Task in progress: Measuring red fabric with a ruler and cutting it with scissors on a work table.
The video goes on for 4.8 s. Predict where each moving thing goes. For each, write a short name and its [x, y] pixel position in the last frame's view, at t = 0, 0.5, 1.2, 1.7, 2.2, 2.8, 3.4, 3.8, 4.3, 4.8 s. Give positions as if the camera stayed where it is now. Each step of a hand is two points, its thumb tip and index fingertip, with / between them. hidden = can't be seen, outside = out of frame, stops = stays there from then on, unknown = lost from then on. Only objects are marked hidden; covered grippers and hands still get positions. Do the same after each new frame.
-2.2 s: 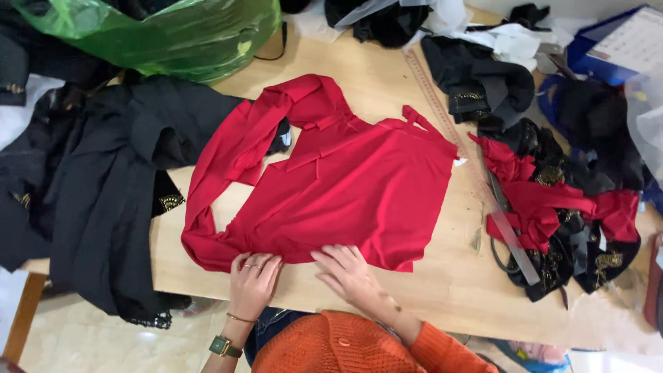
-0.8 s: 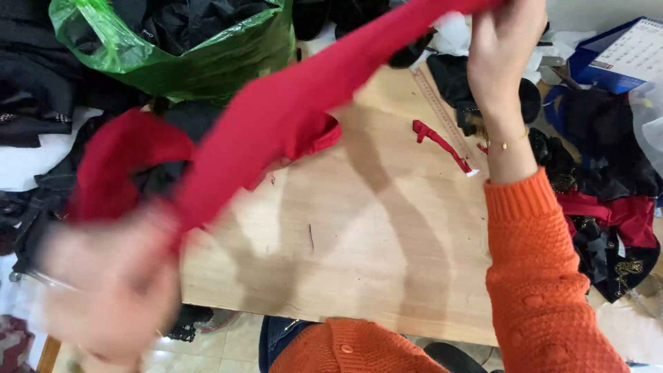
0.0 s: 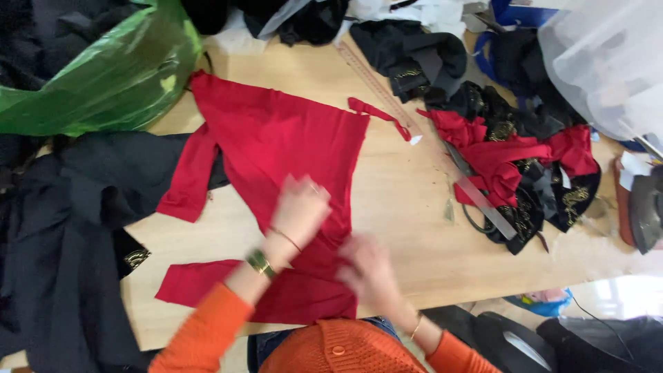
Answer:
red long-sleeved top: [290, 171] [333, 234] [358, 239] [343, 249] [336, 264] [337, 235] [345, 214] [343, 218] stops
left hand: [331, 206]/[324, 201] [321, 248]/[311, 243] [339, 190]/[333, 182] [274, 203]/[284, 195] [221, 244]/[229, 235] [270, 159]/[266, 158] [306, 145]/[303, 136] [354, 195]/[344, 166] [329, 173]/[315, 147] [376, 223]/[374, 190]
right hand: [336, 270]/[340, 250] [415, 234]/[417, 237] [422, 213]/[428, 202] [458, 227]/[455, 219] [474, 270]/[467, 264] [450, 220]/[453, 224] [417, 193]/[424, 180] [369, 220]/[369, 188] [370, 222]/[369, 190] [438, 184]/[443, 170]

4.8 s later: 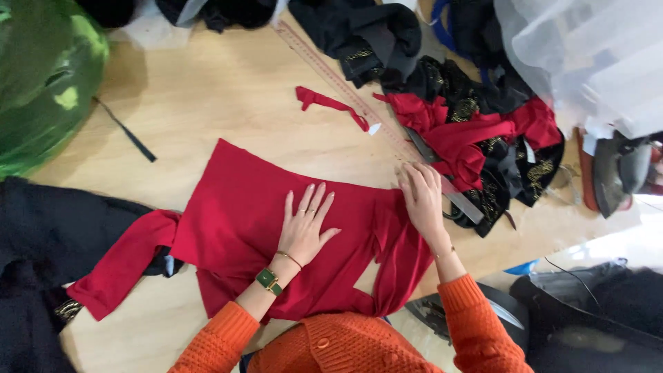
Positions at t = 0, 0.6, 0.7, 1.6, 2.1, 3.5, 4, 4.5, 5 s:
clear plastic ruler: [381, 122] [381, 122] [381, 122] [381, 122] [404, 131] [214, 218] [201, 217] [203, 203] [204, 186]
white tailor's chalk: [374, 128] [374, 128] [374, 128] [392, 145] hidden [390, 194] [384, 196] [372, 196] [356, 193]
left hand: [340, 230]/[334, 195] [334, 247]/[322, 216] [336, 253]/[324, 223] [336, 266]/[329, 237] [325, 250]/[318, 225] [203, 220]/[186, 212] [203, 217]/[186, 210] [206, 205]/[191, 197] [207, 187]/[196, 180]
right hand: [401, 182]/[405, 166] [375, 133]/[373, 126] [372, 133]/[372, 129] [391, 152]/[397, 148] [414, 153]/[421, 156] [390, 194]/[390, 193] [382, 195]/[389, 193] [370, 195]/[374, 196] [355, 194]/[358, 195]

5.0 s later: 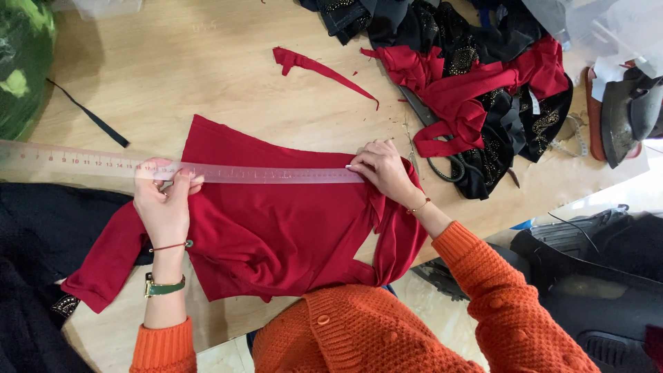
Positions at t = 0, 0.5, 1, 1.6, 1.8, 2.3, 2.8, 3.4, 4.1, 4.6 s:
clear plastic ruler: [181, 171] [184, 162] [179, 153] [183, 172] [190, 175] [199, 173] [195, 171] [197, 162] [204, 155] [213, 165]
white tailor's chalk: [348, 166] [321, 164] [295, 161] [334, 125] [367, 146] [379, 153] [358, 169] [315, 168] [261, 157] [312, 159]
left hand: [185, 172]/[172, 166] [186, 160]/[173, 159] [187, 153]/[178, 153] [166, 170]/[153, 169] [170, 173]/[156, 173] [192, 172]/[180, 171] [193, 170]/[180, 168] [195, 162]/[183, 159] [196, 152]/[185, 151] [186, 157]/[166, 156]
right hand: [347, 166]/[351, 167] [321, 166]/[326, 167] [295, 162]/[301, 164] [337, 128]/[338, 119] [365, 152]/[365, 144] [380, 166]/[377, 160] [363, 170]/[368, 171] [321, 169]/[325, 171] [263, 160]/[271, 163] [317, 163]/[319, 162]

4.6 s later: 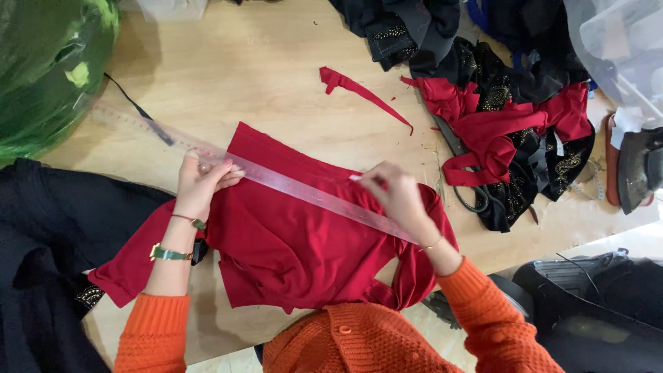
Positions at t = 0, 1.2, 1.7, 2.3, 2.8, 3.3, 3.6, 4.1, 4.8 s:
clear plastic ruler: [254, 172] [260, 156] [262, 160] [262, 160] [262, 159] [256, 157] [256, 158] [259, 159] [272, 175]
white tailor's chalk: [354, 177] [299, 166] [282, 141] [294, 166] [275, 156] [249, 141] [234, 136] [231, 133] [360, 231]
left hand: [232, 162]/[212, 159] [240, 146]/[227, 143] [236, 146]/[225, 144] [235, 143]/[225, 143] [236, 142]/[226, 145] [233, 143]/[225, 146] [235, 143]/[225, 146] [237, 143]/[226, 146] [233, 151]/[217, 157]
right hand: [359, 181]/[361, 181] [304, 171]/[306, 174] [286, 146]/[288, 145] [301, 171]/[300, 171] [283, 161]/[283, 162] [256, 145]/[259, 149] [243, 138]/[246, 143] [237, 134]/[240, 139] [363, 228]/[367, 233]

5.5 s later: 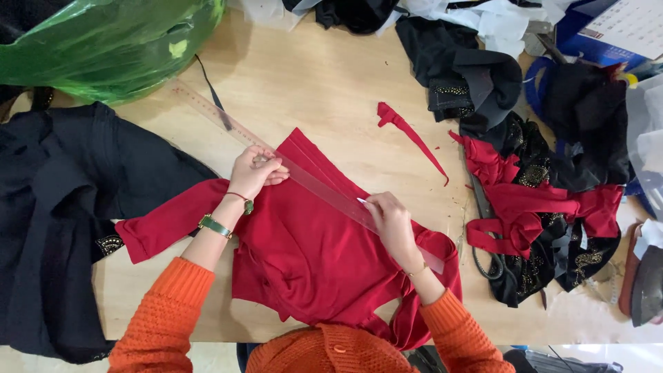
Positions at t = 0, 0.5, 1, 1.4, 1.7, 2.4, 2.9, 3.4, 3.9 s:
clear plastic ruler: [306, 179] [301, 173] [305, 171] [311, 165] [372, 132] [387, 123] stops
white tailor's chalk: [362, 200] [350, 195] [330, 178] [371, 222] [403, 177] [416, 170] [416, 170] [411, 164] [416, 168]
left hand: [281, 161]/[274, 155] [283, 159]/[276, 154] [284, 155]/[278, 153] [290, 149]/[280, 147] [322, 164]/[313, 155] [319, 254]/[311, 211] [344, 248]/[336, 214] [386, 299]/[396, 263] [335, 194]/[330, 161]
right hand: [366, 203]/[366, 203] [352, 201]/[351, 202] [333, 184]/[334, 187] [371, 221]/[373, 221] [405, 179]/[406, 177] [366, 235]/[367, 211] [406, 191]/[413, 184] [407, 173]/[413, 162] [413, 171]/[420, 169]

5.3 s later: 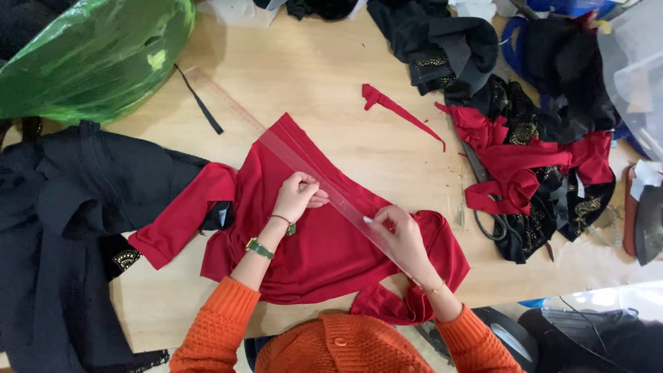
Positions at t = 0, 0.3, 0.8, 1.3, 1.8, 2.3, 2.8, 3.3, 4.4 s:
clear plastic ruler: [311, 180] [312, 176] [309, 169] [305, 166] [302, 165] [315, 187] [310, 176] [313, 177] [414, 128]
white tailor's chalk: [368, 220] [347, 188] [337, 183] [321, 169] [316, 166] [373, 199] [341, 187] hidden [446, 184]
left hand: [319, 184]/[315, 181] [322, 180]/[317, 179] [324, 180]/[317, 181] [323, 181]/[317, 182] [323, 182]/[316, 182] [319, 191]/[312, 191] [324, 182]/[315, 184] [324, 182]/[317, 183] [428, 278]/[422, 246]
right hand: [368, 225]/[372, 225] [349, 192]/[348, 189] [343, 191]/[337, 187] [327, 177]/[321, 174] [324, 173]/[318, 173] [379, 206]/[374, 199] [347, 193]/[341, 189] [368, 207]/[365, 208] [452, 186]/[454, 184]

